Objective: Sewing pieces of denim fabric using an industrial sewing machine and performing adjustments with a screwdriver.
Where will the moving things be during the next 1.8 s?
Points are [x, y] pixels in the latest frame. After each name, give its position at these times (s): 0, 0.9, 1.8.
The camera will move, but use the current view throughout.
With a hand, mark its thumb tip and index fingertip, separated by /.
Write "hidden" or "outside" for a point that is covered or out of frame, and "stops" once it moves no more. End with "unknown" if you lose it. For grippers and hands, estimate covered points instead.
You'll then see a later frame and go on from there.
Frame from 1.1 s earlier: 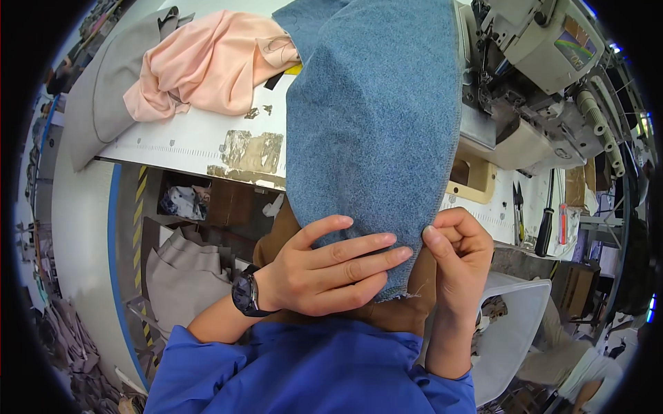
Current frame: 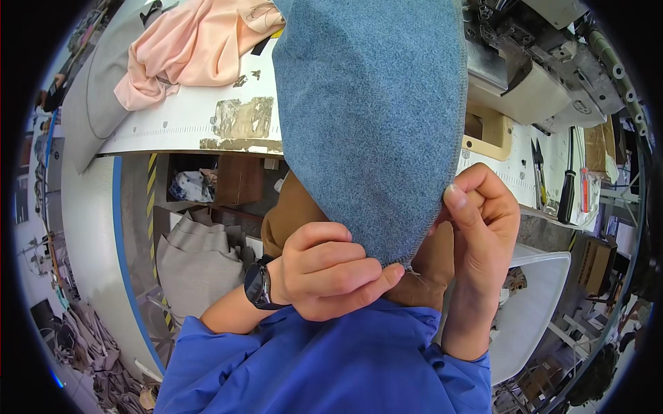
blue denim fabric piece: [373, 119] [365, 110] [354, 101]
left hand: [383, 267]/[391, 277] [358, 248]/[358, 238] [319, 216]/[281, 192]
right hand: [451, 190]/[449, 193] [444, 196]/[442, 183] [440, 175]/[426, 177]

